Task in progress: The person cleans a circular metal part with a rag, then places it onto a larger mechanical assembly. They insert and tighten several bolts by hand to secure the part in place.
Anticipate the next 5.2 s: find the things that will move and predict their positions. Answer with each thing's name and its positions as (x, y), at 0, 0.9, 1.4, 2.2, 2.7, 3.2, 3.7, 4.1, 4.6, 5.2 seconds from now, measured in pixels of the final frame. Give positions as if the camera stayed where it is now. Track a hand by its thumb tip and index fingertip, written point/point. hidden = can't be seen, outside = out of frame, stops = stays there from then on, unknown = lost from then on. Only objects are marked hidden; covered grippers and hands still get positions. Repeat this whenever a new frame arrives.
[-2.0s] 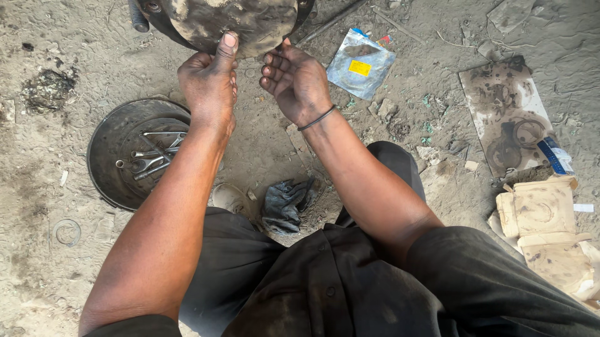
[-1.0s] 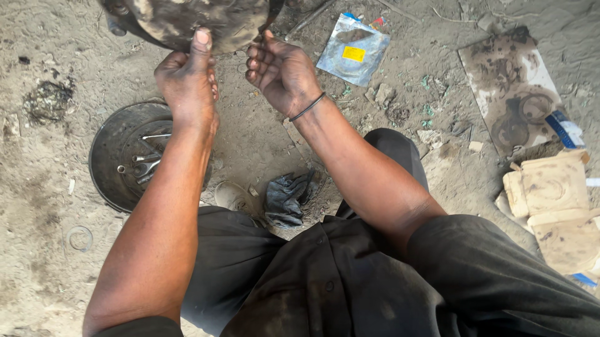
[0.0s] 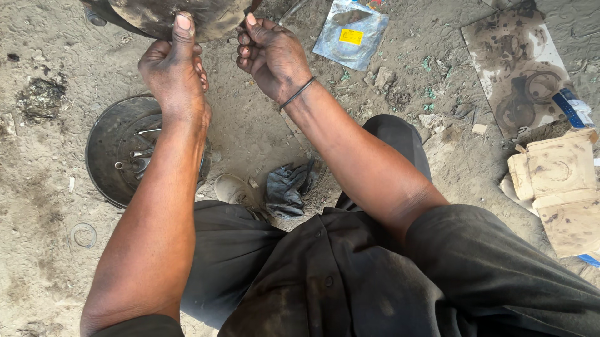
left hand: (182, 20)/(190, 59) (184, 19)/(192, 56) (181, 28)/(231, 33) (183, 29)/(240, 30) (186, 28)/(240, 32) (184, 29)/(241, 33) (189, 31)/(239, 34) (184, 30)/(238, 32) stops
right hand: (251, 17)/(249, 29) (250, 14)/(248, 28) (249, 16)/(249, 29) (255, 14)/(253, 25) (256, 18)/(252, 32) (263, 19)/(249, 30) (254, 23)/(250, 29) (256, 25)/(247, 31) (256, 21)/(248, 32) (261, 22)/(249, 29)

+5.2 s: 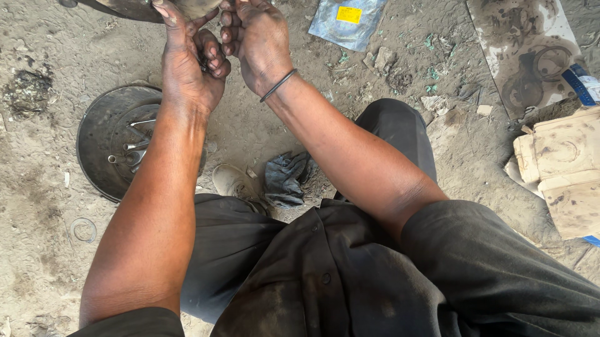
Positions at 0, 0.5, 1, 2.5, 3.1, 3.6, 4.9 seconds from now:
left hand: (156, 10)/(219, 15) (158, 12)/(217, 15) (158, 12)/(219, 16) (150, 8)/(208, 13) (144, 17)/(198, 16) (146, 16)/(199, 24) (151, 14)/(201, 22)
right hand: outside/(228, 6) outside/(229, 5) (238, 1)/(226, 5) (226, 22)/(229, 21) (202, 61)/(202, 45) outside outside

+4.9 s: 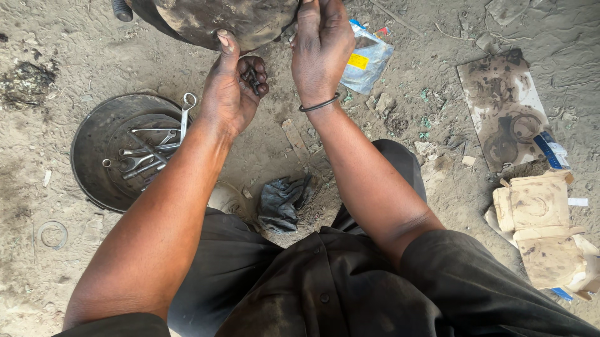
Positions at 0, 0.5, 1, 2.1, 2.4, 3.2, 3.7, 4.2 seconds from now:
left hand: (220, 36)/(252, 48) (219, 36)/(251, 46) (220, 39)/(252, 49) (218, 41)/(248, 52) (217, 42)/(248, 50) (214, 44)/(245, 51) (210, 46)/(241, 54) (213, 58)/(235, 76)
right hand: outside/(304, 8) outside/(299, 10) outside/(301, 12) outside/(301, 9) (304, 1)/(302, 12) outside/(298, 11) outside/(293, 8) (286, 10)/(284, 30)

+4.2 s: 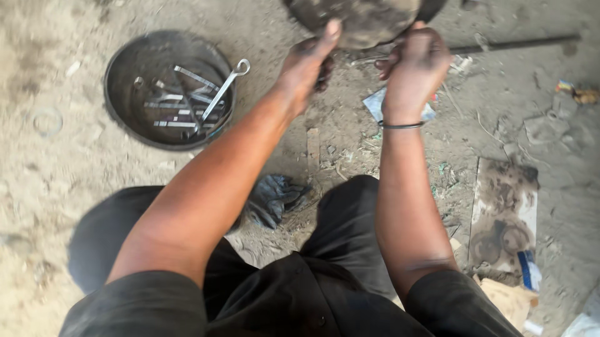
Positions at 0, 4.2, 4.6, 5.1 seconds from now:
left hand: (334, 27)/(331, 54) outside outside outside
right hand: (418, 26)/(404, 41) (374, 54)/(363, 47) (345, 36)/(340, 33) (336, 21)/(331, 24)

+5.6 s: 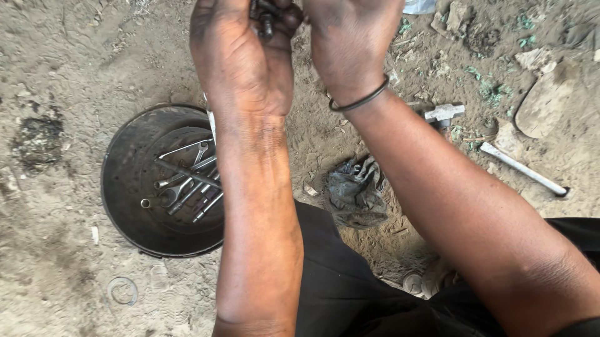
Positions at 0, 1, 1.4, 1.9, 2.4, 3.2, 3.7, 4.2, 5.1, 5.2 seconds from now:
handful of dark bolts: (264, 21) (262, 22) (264, 35) (263, 40) (258, 42) (255, 44) (254, 43) (247, 42) (252, 23) (247, 25)
left hand: outside outside outside outside outside outside outside outside outside (222, 7)/outside
right hand: outside outside outside outside outside outside outside outside outside (279, 16)/(283, 4)

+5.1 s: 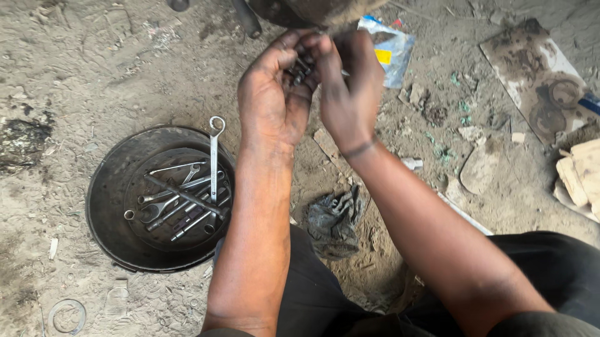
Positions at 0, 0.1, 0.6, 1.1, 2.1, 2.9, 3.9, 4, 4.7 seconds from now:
handful of dark bolts: (300, 69) (295, 70) (279, 81) hidden hidden hidden hidden hidden (228, 56)
dark steel bolt: hidden hidden (292, 66) (270, 23) (266, 19) (262, 23) (264, 20) stops
left hand: (286, 51)/(301, 31) (283, 56)/(298, 31) (272, 57)/(284, 36) (243, 32)/(256, 32) (270, 34)/(260, 24) (264, 41)/(252, 24) (244, 42)/(244, 24) (230, 49)/(229, 25) (226, 59)/(214, 36)
right hand: (325, 40)/(330, 42) (323, 67)/(327, 61) (296, 72)/(303, 63) (279, 36)/(270, 37) (287, 20)/(271, 32) (285, 25)/(267, 38) (281, 22)/(262, 31) (282, 24)/(264, 33) (256, 41)/(258, 59)

